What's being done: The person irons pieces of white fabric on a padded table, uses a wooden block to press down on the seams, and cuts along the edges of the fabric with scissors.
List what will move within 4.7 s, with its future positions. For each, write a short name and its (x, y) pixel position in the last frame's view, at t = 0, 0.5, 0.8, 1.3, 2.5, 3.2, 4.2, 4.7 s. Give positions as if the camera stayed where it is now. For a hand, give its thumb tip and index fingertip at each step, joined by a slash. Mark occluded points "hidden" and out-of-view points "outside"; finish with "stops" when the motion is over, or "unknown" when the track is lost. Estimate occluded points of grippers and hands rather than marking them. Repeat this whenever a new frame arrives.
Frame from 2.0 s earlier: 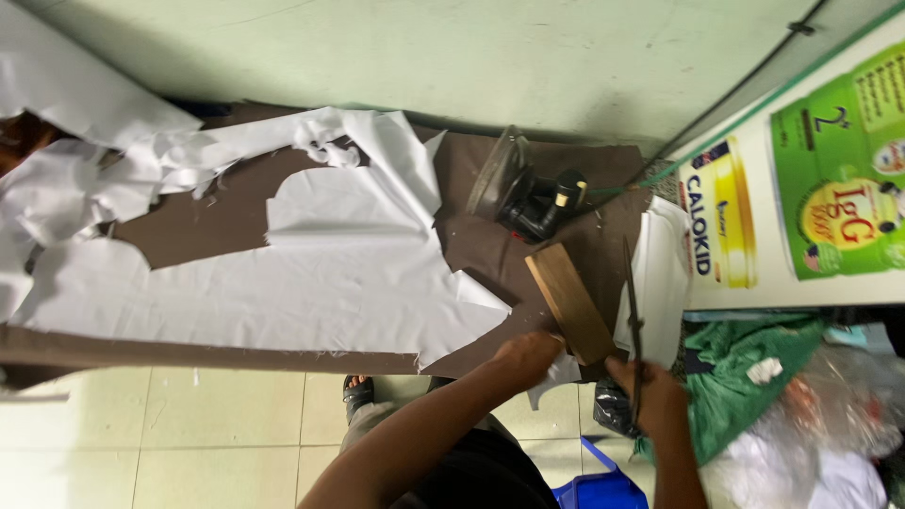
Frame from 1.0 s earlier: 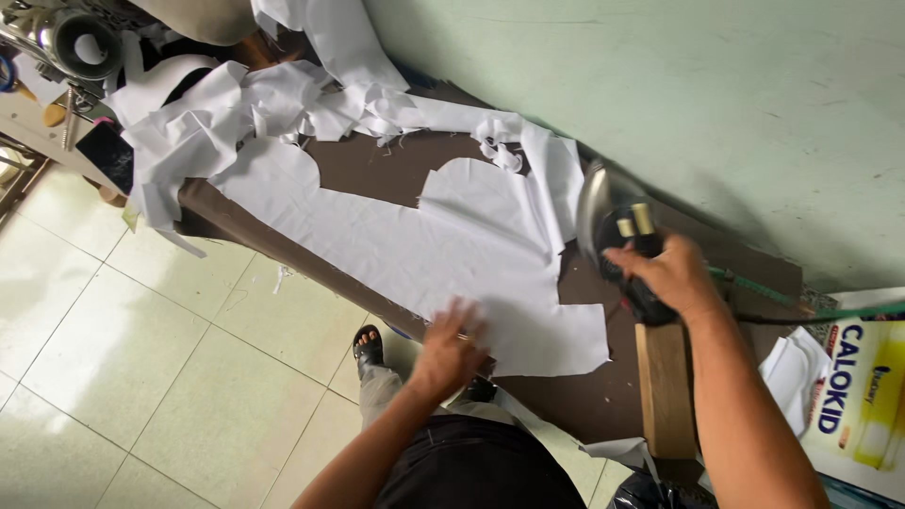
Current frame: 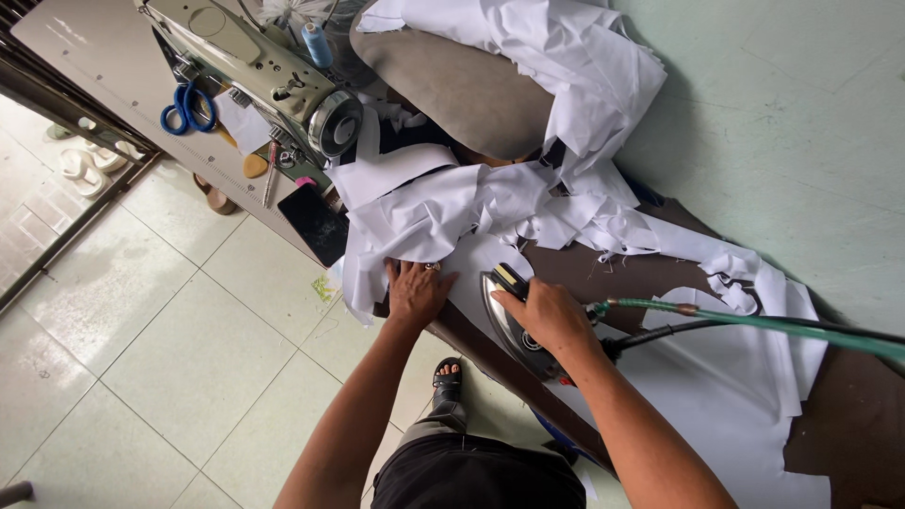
steam iron: (526, 325) (572, 370) (630, 409) (515, 291) (603, 386) (732, 444) (780, 498) outside
crumpled white fabric scrap: (396, 226) (396, 226) (404, 204) (393, 221) stops
left hand: (457, 277)/(438, 277) (538, 272)/(547, 254) (471, 207)/(471, 195) (447, 252)/(458, 243) (547, 391)/(546, 355) (617, 471)/(623, 412) (604, 377)/(577, 322) (600, 378)/(575, 322)
right hand: (499, 290)/(529, 301) (551, 346)/(583, 363) (613, 381)/(641, 399) (492, 256)/(522, 264) (600, 345)/(625, 365) (733, 423)/(754, 433) (817, 452)/(824, 487) (853, 499)/outside

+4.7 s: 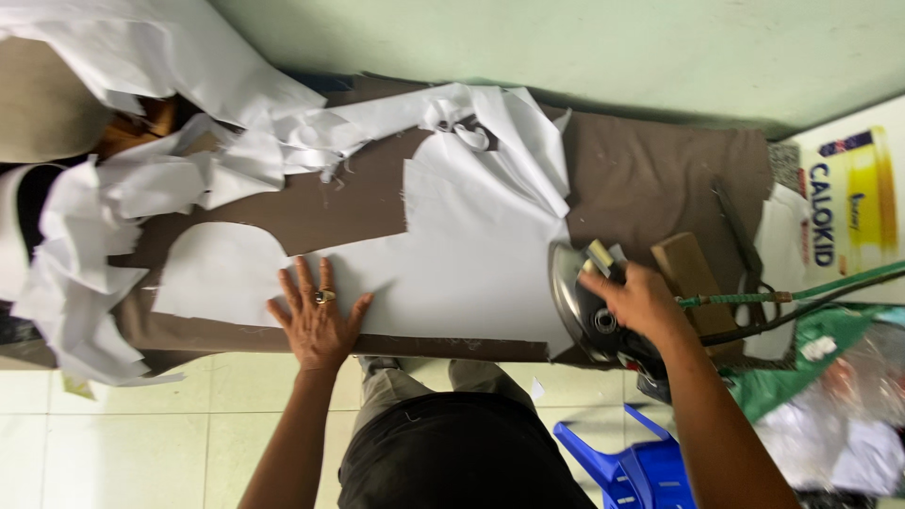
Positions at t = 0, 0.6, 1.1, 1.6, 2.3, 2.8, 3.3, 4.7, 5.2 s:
steam iron: (597, 304) (394, 261) (215, 279) (297, 306) (510, 330) (484, 311) (363, 234) (316, 316) (399, 333)
left hand: (373, 297)/(324, 260) (265, 323)/(205, 312) (319, 497)/(302, 502) (295, 450)/(287, 451) (333, 407)/(323, 406) (336, 401)/(330, 397) (319, 416)/(312, 417) (315, 424)/(307, 422) (320, 412)/(312, 411)
right hand: (582, 270)/(612, 305) (341, 278)/(381, 255) (126, 298)/(187, 273) (236, 354)/(265, 323) (479, 313)/(513, 324) (451, 330)/(481, 313) (309, 246)/(358, 221) (256, 367)/(293, 330) (352, 329)/(388, 312)

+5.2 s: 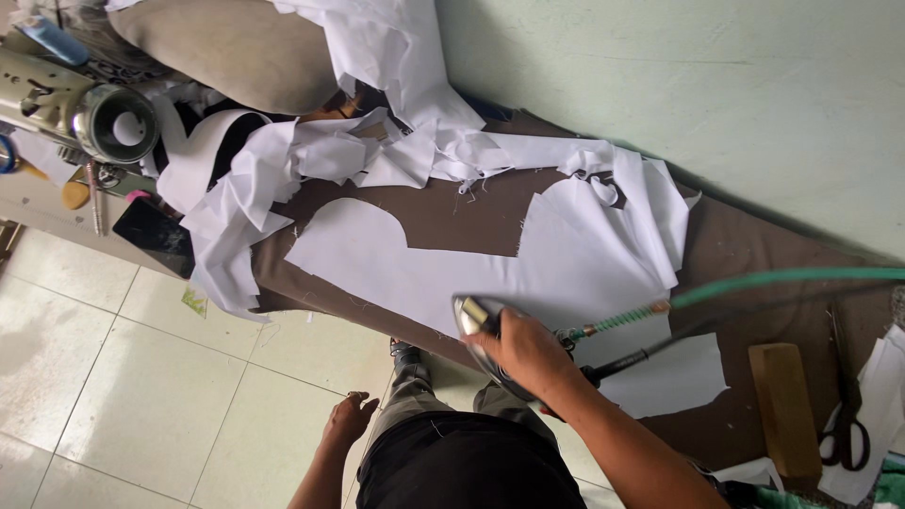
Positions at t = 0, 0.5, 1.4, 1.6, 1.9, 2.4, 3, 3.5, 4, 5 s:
steam iron: (506, 353) (538, 341) (338, 281) (404, 292) (510, 318) (641, 370) (716, 416) (782, 255) (788, 266) (788, 266)
wooden block: (783, 410) (783, 410) (783, 410) (783, 410) (783, 410) (783, 410) (783, 410) (783, 410) (789, 395) (314, 266)
left hand: (378, 400)/(367, 396) (383, 386)/(373, 380) (315, 418)/(305, 417) (335, 409)/(325, 407) (382, 372)/(373, 364) (401, 379)/(392, 373) (417, 383)/(406, 375) (425, 411)/(412, 406) (425, 404)/(413, 397) (310, 470)/(298, 472)
right hand: (468, 335)/(497, 330) (561, 290)/(539, 309) (267, 243)/(315, 269) (372, 264)/(364, 239) (519, 269)/(515, 290) (692, 327)/(660, 348) (724, 383)/(747, 426) (799, 290)/(828, 280) (760, 405)/(815, 385) (284, 279)/(331, 237)

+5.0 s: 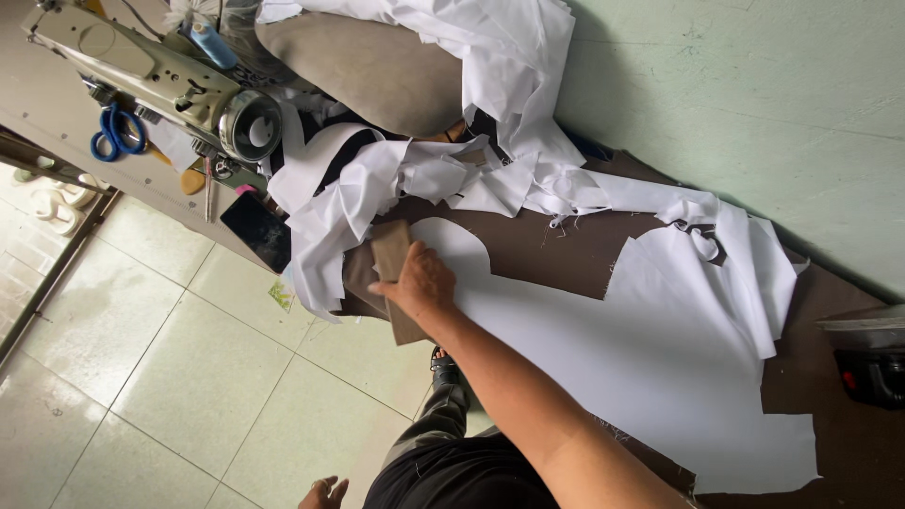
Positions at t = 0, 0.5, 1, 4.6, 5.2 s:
wooden block: (400, 280) (582, 344) (864, 504) outside outside
narrow white fabric strip: hidden hidden hidden (607, 325) (631, 306)
crumpled white fabric scrap: (337, 219) (337, 219) (337, 219) (337, 219) (345, 201)
left hand: (352, 475)/(338, 475) (421, 388)/(409, 381) (470, 422)/(460, 413) (574, 347)/(569, 330) (384, 225)/(361, 203)
right hand: (369, 288)/(417, 253) (554, 338)/(603, 330) (825, 482)/(888, 494) (600, 421)/(625, 369) (683, 357)/(708, 342)

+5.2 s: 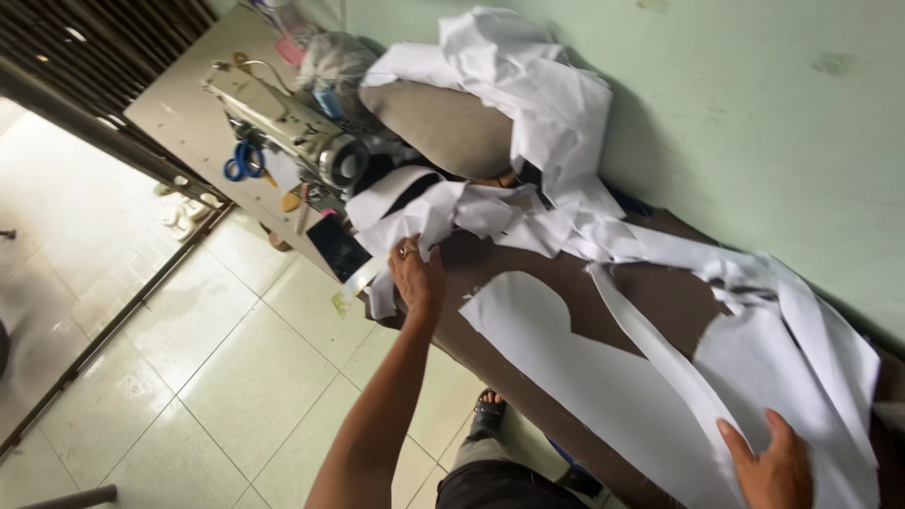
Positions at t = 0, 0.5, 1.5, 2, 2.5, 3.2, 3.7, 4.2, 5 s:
wide white collar strip: (382, 198) (382, 198) (420, 231) (520, 289) (592, 394) (693, 362) (683, 347) (683, 349) (724, 329)
narrow white fabric strip: (667, 361) (634, 333) stops
crumpled white fabric scrap: (410, 233) (574, 354) (654, 357) (653, 389) stops
ragged white fabric scrap: (484, 212) (484, 212) (484, 212) (484, 212) (484, 212) (518, 277) (527, 322) (537, 319) (532, 286)
left hand: (440, 256)/(423, 235) (570, 384)/(574, 379) (448, 274)/(442, 268) (574, 321)/(563, 290) (584, 355)/(590, 354) (550, 334)/(552, 347) (492, 308)/(478, 299) (571, 373)/(568, 375) (605, 424)/(604, 372)
right hand: (724, 424)/(756, 414) (612, 364)/(582, 361) (723, 386)/(729, 376) (768, 449)/(776, 436) (657, 504)/(662, 502) (774, 443)/(781, 440) (778, 406)/(788, 403) (780, 432)/(788, 430) (751, 433)/(780, 416)

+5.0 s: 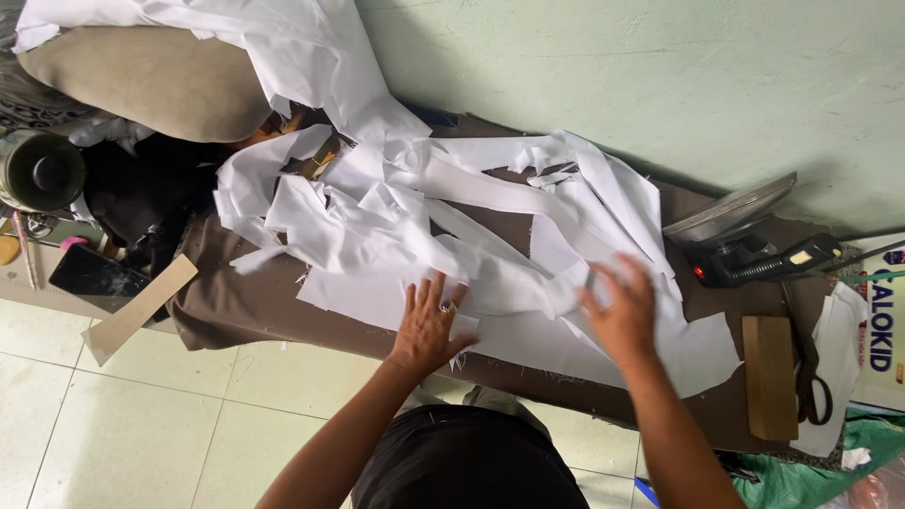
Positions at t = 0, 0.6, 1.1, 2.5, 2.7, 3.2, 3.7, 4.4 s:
large white fabric panel: (530, 339) (530, 339) (530, 339) (509, 311) (507, 316) (521, 322) (507, 317) (507, 317)
narrow white fabric strip: (488, 243) (488, 243) (511, 271) (528, 281) (528, 281) (528, 281) (528, 281) (520, 279)
crumpled white fabric scrap: (509, 290) (502, 289) (326, 222) (137, 179) stops
ragged white fabric scrap: (361, 233) (359, 236) (345, 249) (230, 203) stops
left hand: (474, 334)/(459, 288) (459, 293)/(467, 265) (270, 219)/(270, 200) (333, 282)/(315, 285) (327, 294)/(302, 277) (417, 318)/(397, 276) (324, 299)/(287, 261) (538, 336)/(532, 337)
right hand: (583, 287)/(598, 265) (556, 300)/(559, 297) (521, 299)/(528, 280) (671, 373)/(686, 386) (681, 373)/(698, 381) (663, 366)/(685, 360) (658, 365)/(682, 358) (598, 369)/(614, 364)

